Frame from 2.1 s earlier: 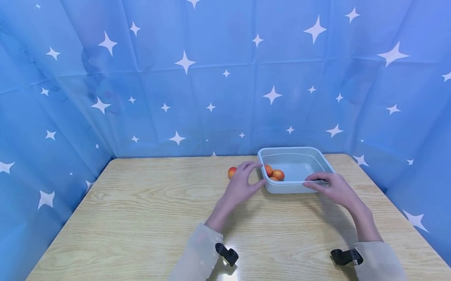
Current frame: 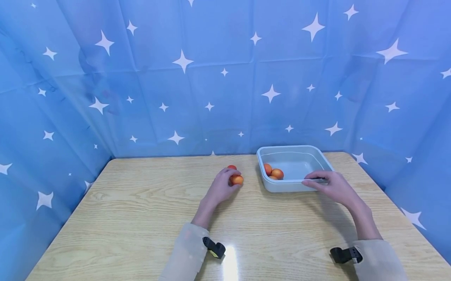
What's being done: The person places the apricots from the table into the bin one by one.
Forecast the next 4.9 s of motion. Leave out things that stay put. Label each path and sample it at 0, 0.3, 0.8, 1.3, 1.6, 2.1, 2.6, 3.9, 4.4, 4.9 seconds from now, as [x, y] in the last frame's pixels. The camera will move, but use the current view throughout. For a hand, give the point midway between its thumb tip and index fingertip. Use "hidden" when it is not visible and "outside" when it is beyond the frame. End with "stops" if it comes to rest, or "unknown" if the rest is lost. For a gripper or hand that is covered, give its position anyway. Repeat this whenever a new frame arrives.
yellow-orange apricot with red blush: [237, 180] [238, 178] [240, 174] [244, 168] [249, 165] [258, 162] [269, 163] [303, 164] stops
left hand: [246, 180] [247, 179] [248, 175] [252, 168] [257, 164] [267, 163] [278, 164] [290, 167] [279, 166] [266, 165]

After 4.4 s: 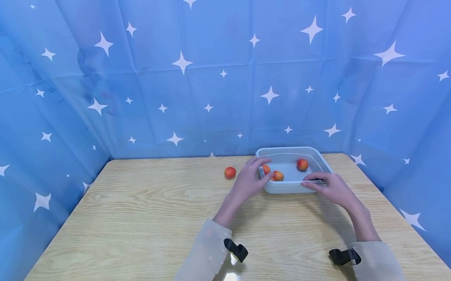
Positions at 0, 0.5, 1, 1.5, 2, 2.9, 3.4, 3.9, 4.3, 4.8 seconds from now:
red-orange apricot: [230, 173] [230, 173] [230, 173] [230, 173] [230, 173] [230, 174] [236, 169] [243, 165] [251, 163] [263, 165]
left hand: [278, 167] [265, 166] [254, 165] [245, 165] [239, 170] [239, 174] [244, 169] [251, 164] [260, 163] [271, 165]

